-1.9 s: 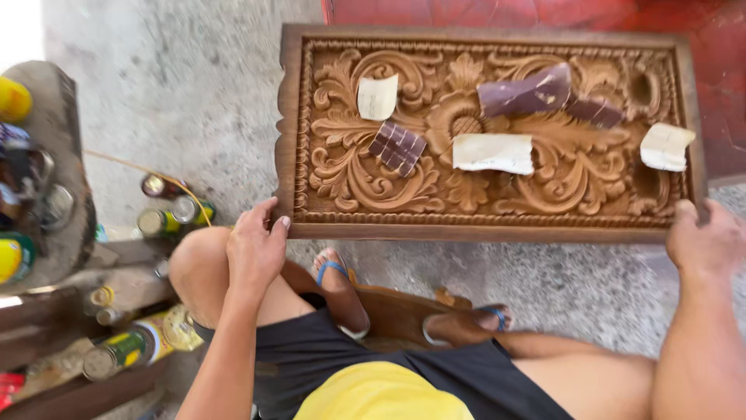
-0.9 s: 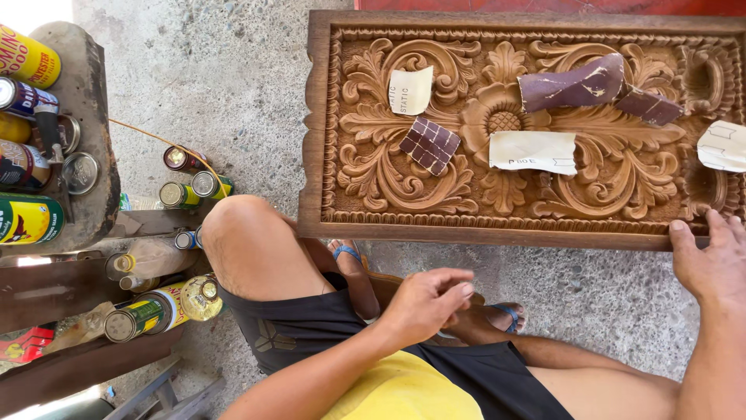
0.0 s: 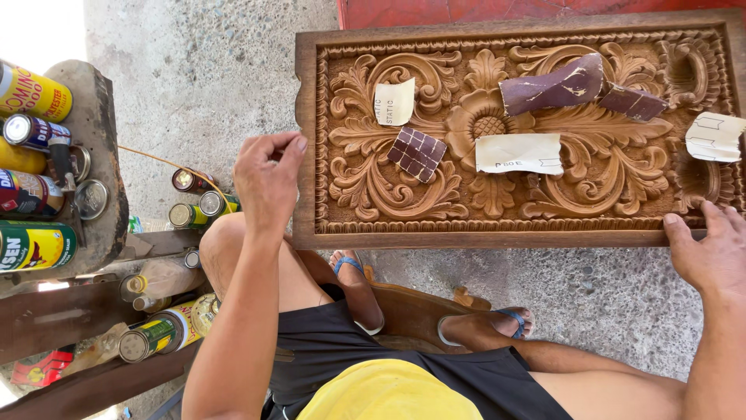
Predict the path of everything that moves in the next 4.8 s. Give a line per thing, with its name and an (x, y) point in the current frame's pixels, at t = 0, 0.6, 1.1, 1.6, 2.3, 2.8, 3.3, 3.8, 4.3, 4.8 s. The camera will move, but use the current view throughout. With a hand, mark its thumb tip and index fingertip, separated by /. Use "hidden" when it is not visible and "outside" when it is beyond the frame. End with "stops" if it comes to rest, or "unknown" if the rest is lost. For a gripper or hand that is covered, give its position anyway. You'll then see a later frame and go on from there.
carved wooden panel: (505, 132) (505, 132) (505, 132) (505, 132) (505, 132) (505, 132) (482, 137) (449, 119) (447, 124) (449, 117)
small curved maroon sandpaper piece: (394, 103) (403, 84) hidden hidden (342, 96) stops
rectangular cream-backed sandpaper strip: (519, 153) (519, 153) (525, 154) outside outside (620, 96) (437, 89) stops
long curled maroon sandpaper: (552, 87) (552, 87) (552, 87) (576, 85) (403, 117) (377, 34) stops
left hand: (301, 141)/(296, 137) (390, 91)/(381, 95) (451, 179)/(462, 135) (563, 103)/(559, 59) (374, 158)/(366, 140) (489, 282)/(494, 266) (412, 255)/(412, 228) (374, 190)/(367, 179) (431, 164)/(417, 160) (401, 173)/(396, 171)
right hand: (665, 211)/(712, 194) (665, 217)/(710, 198) (525, 186)/(536, 160) outside outside (617, 134)/(625, 124) (741, 199)/outside (579, 307)/(588, 346) (596, 308)/(610, 331) (627, 259)/(652, 246)

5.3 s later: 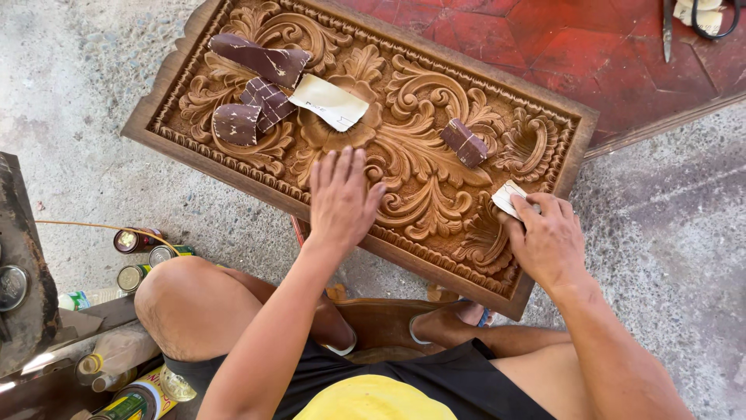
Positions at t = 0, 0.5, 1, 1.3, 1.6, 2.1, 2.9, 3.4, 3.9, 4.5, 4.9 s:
small cream sandpaper square: (511, 198) (399, 153) (388, 166) (388, 168) (391, 162) (381, 161) (385, 164) (384, 167) (356, 167) (346, 159) (344, 168)
left hand: (386, 189)/(365, 156) (332, 179)/(321, 161) (342, 188)/(329, 167) (338, 188)/(325, 167) (335, 190)/(318, 167) (336, 191)/(315, 165) (338, 187)/(312, 162) (327, 187)/(306, 162) (327, 186)/(310, 159) stops
right hand: (501, 220)/(514, 196) (421, 174)/(420, 160) (428, 181)/(403, 172) (434, 186)/(399, 179) (433, 187)/(396, 175) (419, 182)/(391, 169) (411, 183)/(392, 168) (412, 184)/(388, 169) (404, 180)/(370, 165) (398, 180)/(366, 168) (391, 183)/(361, 168)

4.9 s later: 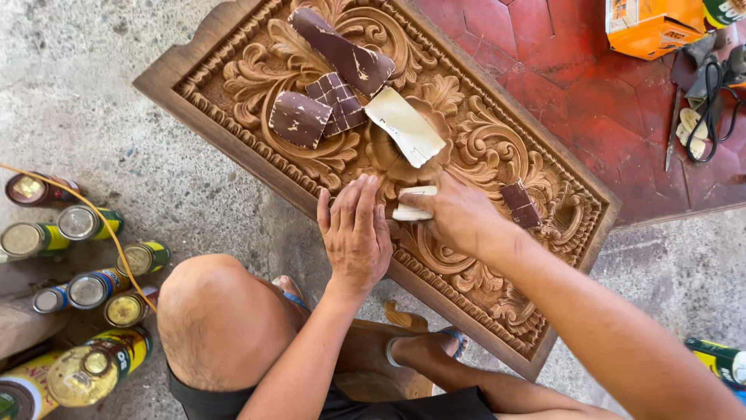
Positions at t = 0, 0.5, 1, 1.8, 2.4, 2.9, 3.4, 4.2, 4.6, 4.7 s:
small cream sandpaper square: (414, 203) (402, 213) (407, 205) (405, 204) (407, 209) (406, 219) (426, 236) (426, 261) (426, 265) (434, 263)
left hand: (377, 206)/(371, 177) (375, 208)/(370, 179) (371, 210)/(366, 178) (369, 208)/(361, 179) (369, 211)/(360, 181) (368, 211)/(360, 182) (354, 213)/(355, 186) (285, 201)/(257, 186) (302, 180)/(277, 164) (290, 176)/(276, 163)
right hand: (434, 220)/(405, 196) (440, 209)/(434, 206) (437, 196)/(417, 194) (431, 202)/(408, 203) (434, 202)/(419, 202) (425, 213)/(400, 209) (430, 245)/(402, 227) (445, 265)/(413, 238) (440, 274)/(408, 245) (446, 266)/(409, 239)

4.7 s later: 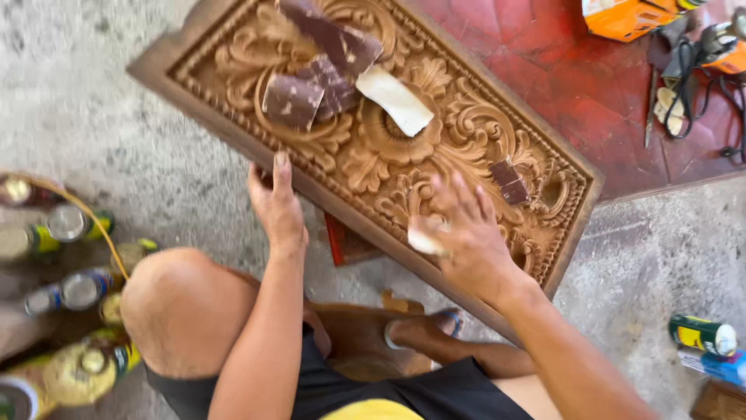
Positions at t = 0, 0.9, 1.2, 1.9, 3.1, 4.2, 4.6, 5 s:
carved wooden panel: (401, 128) (424, 141) stops
small curved maroon sandpaper piece: (291, 102) (291, 102) (291, 102) (291, 102) (323, 157) (511, 197) (481, 166) (482, 162)
rectangular cream-backed sandpaper strip: (394, 100) (394, 100) (394, 100) (394, 100) (394, 100) (417, 63) (387, 102) (459, 157)
small cream sandpaper square: (427, 237) (470, 242) (454, 242) (554, 251) (566, 222) stops
left hand: (283, 160)/(268, 149) (386, 264)/(373, 243) (388, 256)/(384, 211) (414, 262)/(411, 224) (320, 175)/(311, 144) (395, 66)/(391, 61) (377, 96)/(373, 94) (437, 138)/(439, 137)
right hand: (438, 243)/(401, 218) (480, 252)/(463, 227) (471, 244)/(441, 214) (543, 265)/(544, 244) (427, 172)/(428, 167) (509, 202)/(508, 192) (488, 174)/(508, 147) (504, 151)/(492, 130)

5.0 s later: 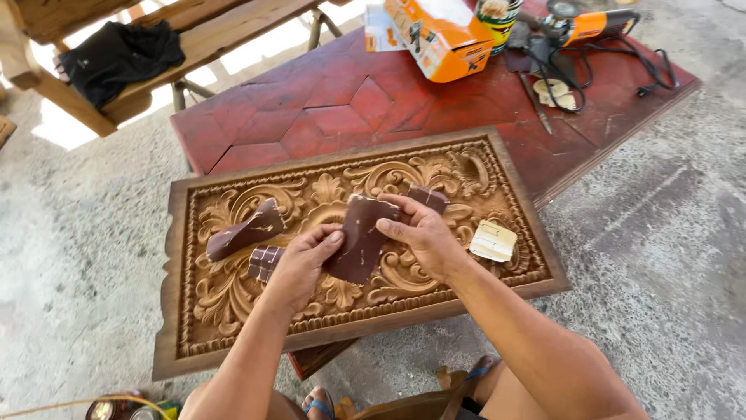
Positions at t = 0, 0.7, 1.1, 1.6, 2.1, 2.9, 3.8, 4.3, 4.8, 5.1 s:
rectangular cream-backed sandpaper strip: (361, 239) (379, 225) (378, 244) (374, 248) (363, 265) (283, 245) (315, 228) (355, 258) (342, 222) (330, 220)
thin metal knife: (535, 102) (535, 102) (535, 102) (535, 102) (535, 102) (536, 103) (510, 226) (390, 279) (358, 256) (347, 257)
left hand: (337, 234)/(346, 229) (379, 245)/(354, 217) (376, 254)/(378, 235) (369, 251)/(374, 241) (342, 241)/(356, 251) (275, 260)/(281, 253) (293, 213)/(316, 214) (345, 229)/(346, 230) (311, 195)/(336, 204) (293, 187)/(320, 196)
right hand: (383, 221)/(379, 205) (407, 225)/(401, 216) (384, 248)/(380, 234) (388, 253)/(382, 244) (376, 265)/(376, 264) (526, 137)/(537, 126) (511, 153)/(511, 163) (394, 290)/(390, 271) (359, 261)/(360, 263) (342, 257)/(343, 258)

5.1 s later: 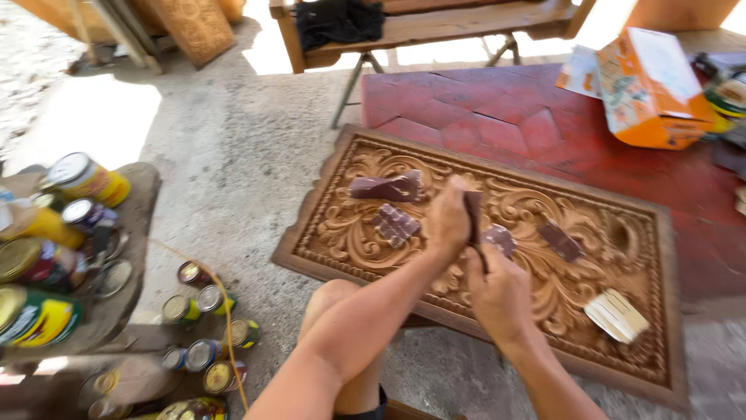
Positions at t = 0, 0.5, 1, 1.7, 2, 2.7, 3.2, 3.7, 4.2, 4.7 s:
rectangular cream-backed sandpaper strip: (472, 217) (424, 204) (432, 214) (470, 236) (456, 226) (439, 245) (478, 253) (500, 257) stops
thin metal knife: (480, 254) (478, 270) (458, 264) (522, 253) (547, 249) (722, 243) outside stops
left hand: (455, 174)/(468, 194) (418, 165)/(425, 184) (422, 179)/(436, 202) (464, 195)/(461, 194) (458, 191)/(444, 201) (454, 210)/(437, 218) (473, 217)/(479, 226) (489, 243)/(494, 247) (494, 257)/(493, 237) (494, 249)/(499, 242)
right hand: (470, 253)/(466, 256) (475, 274)/(475, 262) (458, 280)/(456, 274) (502, 258)/(498, 254) (562, 253)/(564, 246) (712, 221)/(711, 224) (508, 261)/(495, 252) (526, 260)/(524, 237) (507, 265)/(505, 252) (509, 264)/(504, 253)

